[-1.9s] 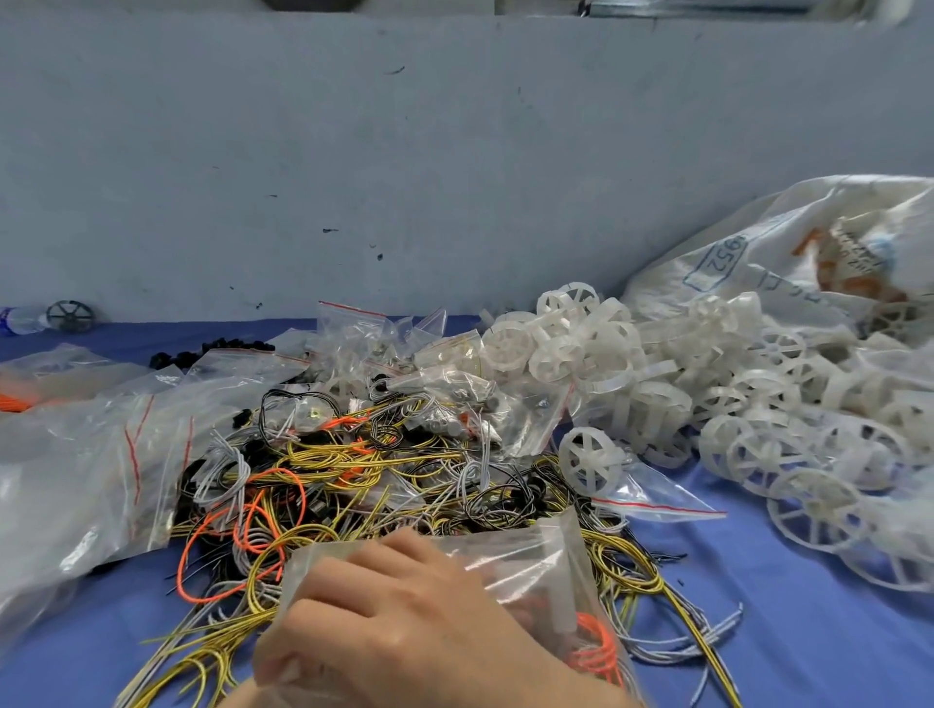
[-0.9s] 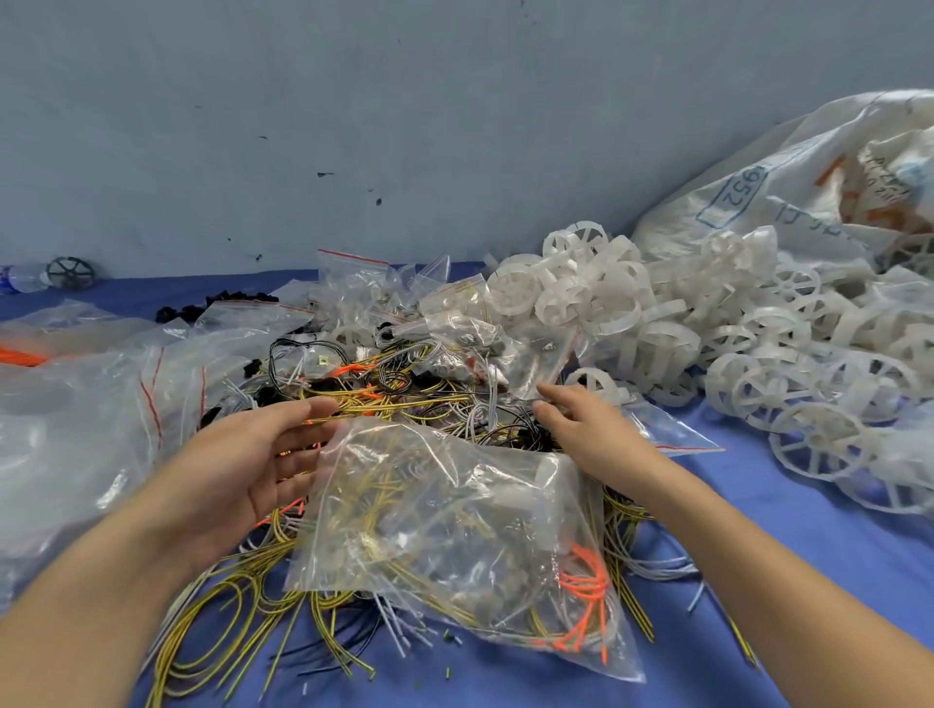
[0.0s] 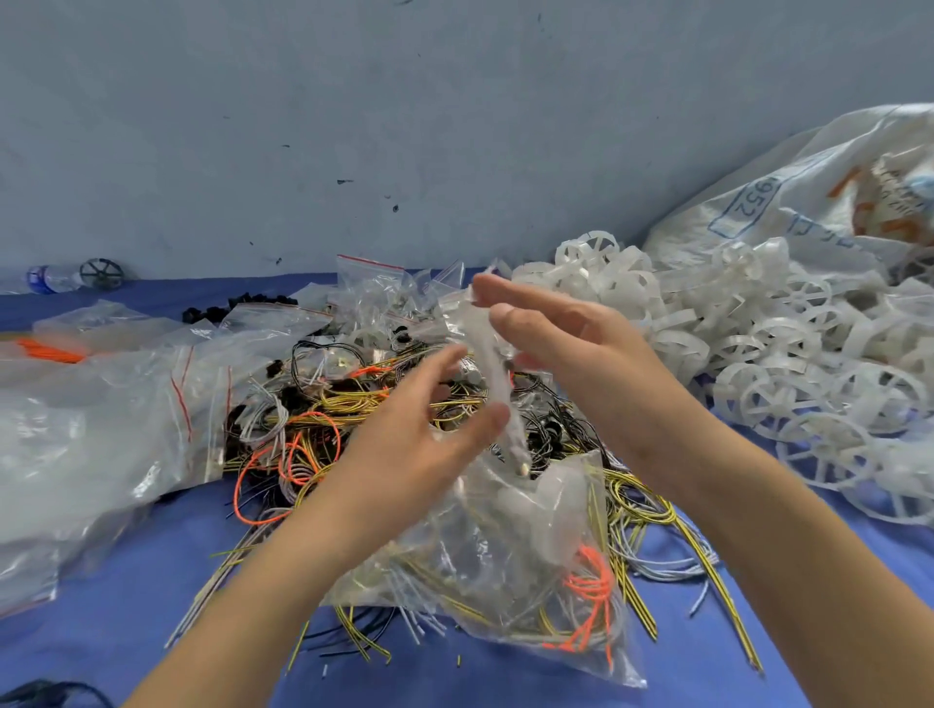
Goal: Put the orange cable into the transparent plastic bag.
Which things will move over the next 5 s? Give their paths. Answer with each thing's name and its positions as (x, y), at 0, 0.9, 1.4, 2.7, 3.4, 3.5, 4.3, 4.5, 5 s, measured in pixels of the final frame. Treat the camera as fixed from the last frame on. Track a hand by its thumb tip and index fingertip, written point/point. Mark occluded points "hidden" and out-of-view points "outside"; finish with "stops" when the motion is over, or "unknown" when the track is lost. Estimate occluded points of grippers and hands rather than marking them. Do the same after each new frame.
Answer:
small zip bag of metal parts: (489, 372) (404, 331) (275, 372) (308, 430) (279, 429) (293, 438) (280, 415) stops
white plastic spoked wheel: (606, 400) (606, 400) hidden hidden hidden (602, 397) (427, 384) (402, 410) (292, 464)
left hand: (508, 403)/(488, 352) (430, 368)/(456, 361) (319, 389)/(331, 392) (337, 476)/(356, 479) (234, 446)/(199, 430) (230, 442)/(190, 422) (360, 391)/(388, 368) (367, 400)/(395, 407) (264, 459)/(292, 467)
right hand: (496, 317)/(474, 280) (466, 398)/(463, 382) (497, 341)/(487, 322) (493, 372)/(474, 347) (588, 396)/(590, 377) (596, 393)/(612, 372) (461, 387)/(431, 365) (433, 411)/(402, 391) (422, 391)/(379, 372)

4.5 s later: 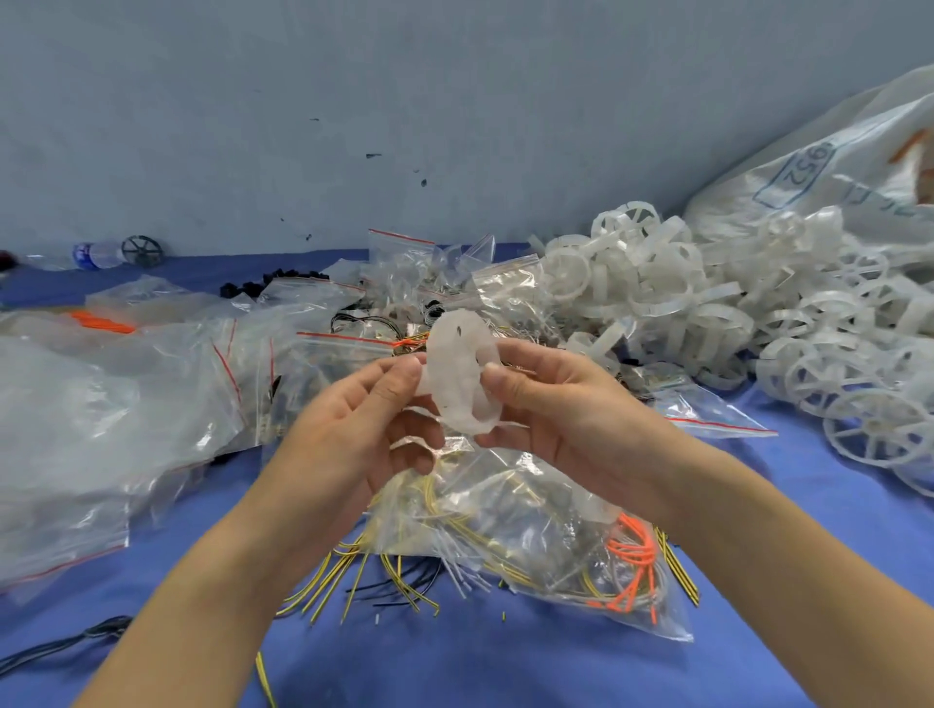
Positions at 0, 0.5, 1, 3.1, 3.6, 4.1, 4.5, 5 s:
clear zip bag with orange cable and parts: (518, 523) (518, 523) (511, 527) (562, 551) (550, 524) (551, 524) (549, 524) (542, 522)
white plastic spoked wheel: (461, 371) (350, 425) (353, 425) hidden (601, 544) (610, 537) (598, 540) (600, 541)
left hand: (422, 363)/(446, 372) (315, 422)/(341, 430) (324, 439)/(354, 444) unknown
right hand: (485, 376)/(452, 357) (472, 357)/(430, 337) (415, 405)/(387, 427) (441, 454)/(423, 487) (478, 416)/(473, 404) (482, 427)/(484, 417) (471, 425)/(480, 429) (460, 393)/(456, 414)

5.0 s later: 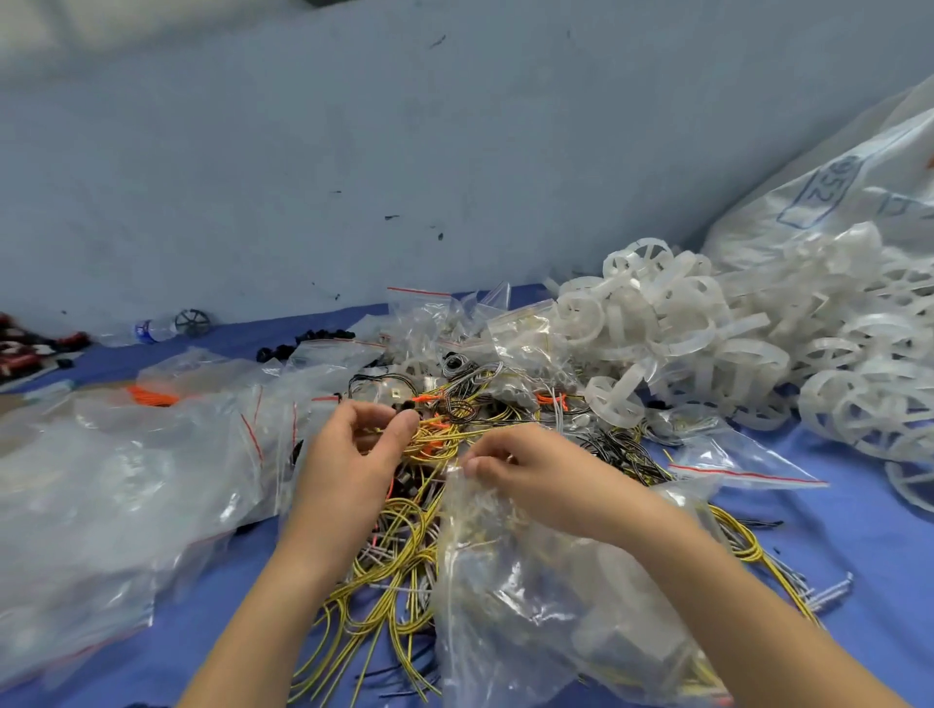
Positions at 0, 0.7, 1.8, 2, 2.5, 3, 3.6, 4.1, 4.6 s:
clear zip bag with orange cable and parts: (555, 599) (600, 547) (598, 559) (603, 570) (612, 576) (597, 540) (533, 436) (510, 492) (500, 492)
white plastic spoked wheel: (620, 620) (641, 588) (636, 586) (630, 589) (624, 584) (625, 580) (537, 498) (502, 547) (496, 552)
small black plastic ring: (404, 415) (485, 409) (460, 453) (484, 469) (534, 513) (548, 585) (483, 487) (462, 562) (450, 579)
left hand: (415, 408)/(403, 410) (478, 428)/(488, 409) (455, 444)/(477, 442) (480, 459)/(514, 466) (536, 503)/(547, 522) (468, 463)/(498, 523) (428, 384)/(436, 371) (409, 379)/(398, 332) (393, 375)/(378, 322)
right hand: (464, 455)/(463, 477) (550, 388)/(535, 391) (532, 398)/(510, 392) (512, 425)/(501, 433) (501, 441)/(497, 453) (531, 386)/(522, 390) (614, 285)/(605, 296) (612, 350)/(598, 363) (579, 368)/(562, 368)

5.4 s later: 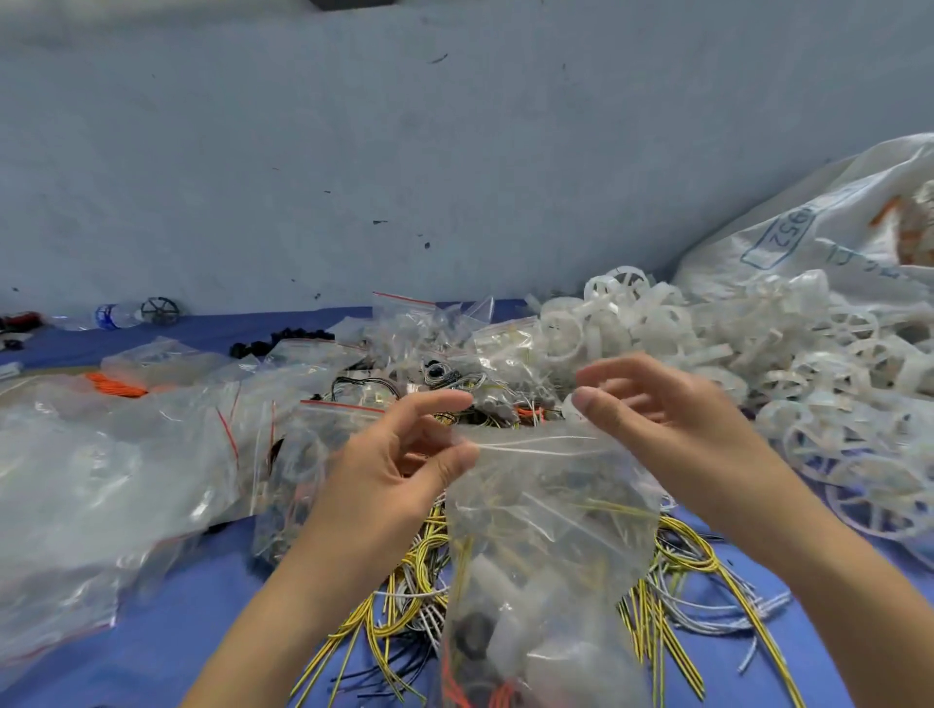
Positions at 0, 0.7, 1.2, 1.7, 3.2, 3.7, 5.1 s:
clear zip bag with orange cable and parts: (543, 569) (538, 594) (534, 589) (531, 602) (501, 594) (507, 598) (513, 593)
white plastic spoked wheel: (518, 610) (528, 624) (523, 622) (513, 625) (480, 623) (483, 627) (492, 625)
small black plastic ring: (473, 634) (477, 651) (473, 653) (471, 659) (447, 676) (446, 678) hidden
left hand: (480, 456)/(477, 401) (481, 448)/(495, 446) (470, 435)/(473, 439) (488, 468)/(496, 465) (500, 455)/(504, 464) (516, 435)/(518, 440) (508, 440)/(502, 454)
right hand: (583, 395)/(572, 383) (500, 451)/(501, 450) (524, 441)/(523, 442) (508, 451)/(504, 446) (536, 443)/(534, 441) (499, 430)/(504, 436) (496, 425)/(494, 431)

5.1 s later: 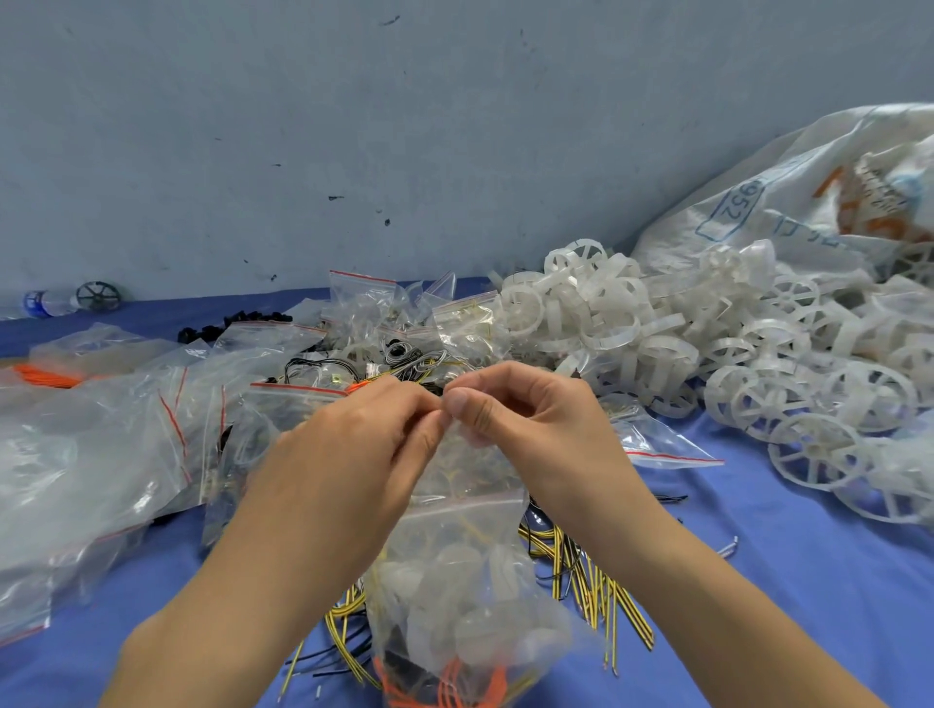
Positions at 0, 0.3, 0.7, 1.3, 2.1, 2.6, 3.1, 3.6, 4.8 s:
clear zip bag with orange cable and parts: (460, 562) (480, 561) (509, 506) (508, 487) (506, 511) (510, 520) (493, 504) (472, 475) outside
white plastic spoked wheel: (438, 596) (451, 600) (497, 557) (518, 545) (515, 546) (517, 553) (510, 547) (475, 541) hidden
small black plastic ring: hidden hidden (455, 590) (477, 579) (482, 592) (483, 591) (473, 595) (430, 576) hidden
left hand: (452, 409)/(450, 425) (465, 403)/(460, 415) (426, 397)/(425, 408) (399, 388)/(399, 397) (432, 383)/(432, 380) (452, 393)/(469, 379) (406, 383)/(408, 377) (352, 370)/(356, 364) outside
right hand: (442, 396)/(439, 402) (463, 384)/(462, 385) (535, 338)/(536, 335) (578, 321)/(578, 317) (467, 386)/(471, 393) (462, 394)/(475, 391) (488, 379)/(496, 378) (542, 339)/(543, 338) outside

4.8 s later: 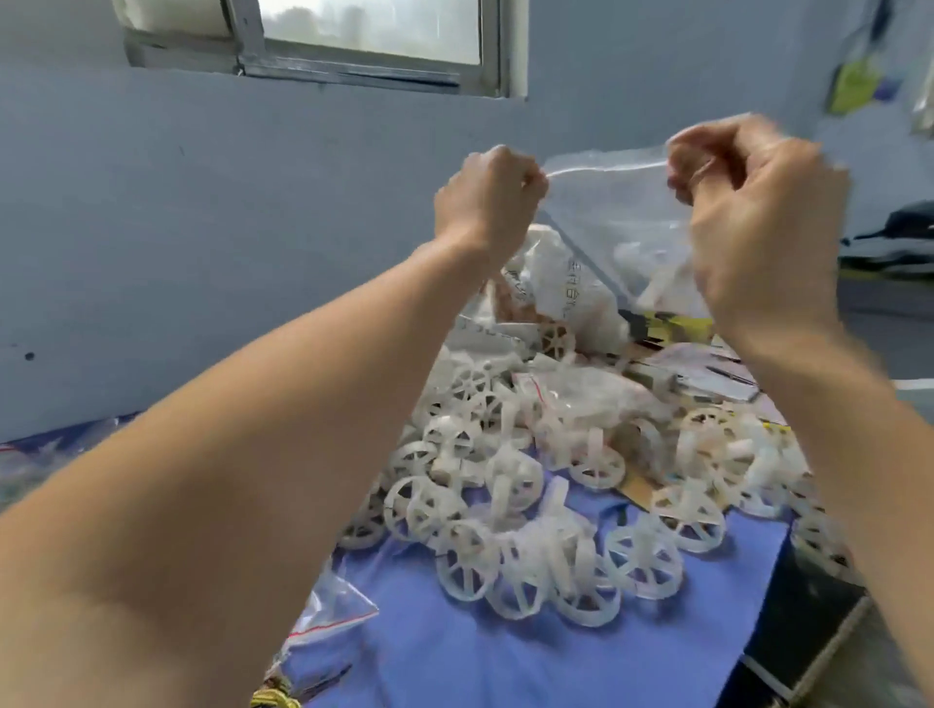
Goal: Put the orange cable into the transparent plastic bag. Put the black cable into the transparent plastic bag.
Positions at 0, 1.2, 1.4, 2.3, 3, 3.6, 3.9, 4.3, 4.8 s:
left hand: (532, 184)/(530, 202) (127, 513)/(155, 493) outside unknown
right hand: (703, 149)/(668, 149) (155, 520)/(155, 522) outside outside outside outside (52, 519)/(29, 522) (92, 522)/(90, 549) (39, 651)/(42, 667)

